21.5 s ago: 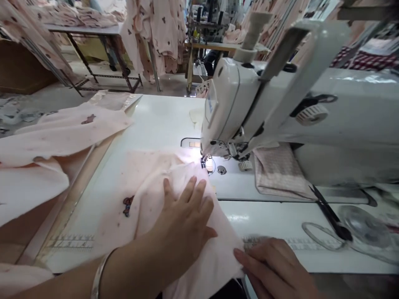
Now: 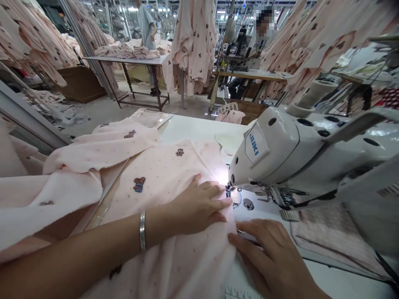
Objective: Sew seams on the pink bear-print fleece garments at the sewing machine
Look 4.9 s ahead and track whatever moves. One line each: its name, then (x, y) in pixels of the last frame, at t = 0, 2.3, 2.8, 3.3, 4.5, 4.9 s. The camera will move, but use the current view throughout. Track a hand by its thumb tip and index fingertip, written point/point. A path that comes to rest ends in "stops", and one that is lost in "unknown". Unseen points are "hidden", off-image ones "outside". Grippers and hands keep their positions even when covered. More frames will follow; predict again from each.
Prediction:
pink bear-print fleece garment: (168, 220) (168, 240) (154, 207) (152, 204) (162, 210) (160, 202)
left hand: (224, 216)/(232, 202) (215, 276)/(217, 275) (147, 231)/(160, 205) (212, 217)/(208, 220) (221, 248)/(224, 233) (221, 249)/(228, 231)
right hand: (245, 242)/(229, 236) (124, 271)/(119, 225) (220, 243)/(208, 223) (219, 245)/(215, 228) (238, 254)/(238, 237) (247, 213)/(251, 220)

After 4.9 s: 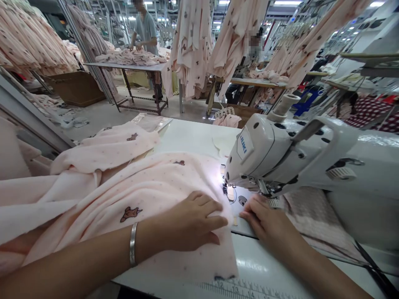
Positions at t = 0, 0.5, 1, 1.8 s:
pink bear-print fleece garment: (162, 199) (165, 186) (162, 182) (194, 241)
left hand: (219, 241)/(225, 225) (219, 212)/(222, 203) (207, 197)/(208, 192) (228, 231)/(225, 215)

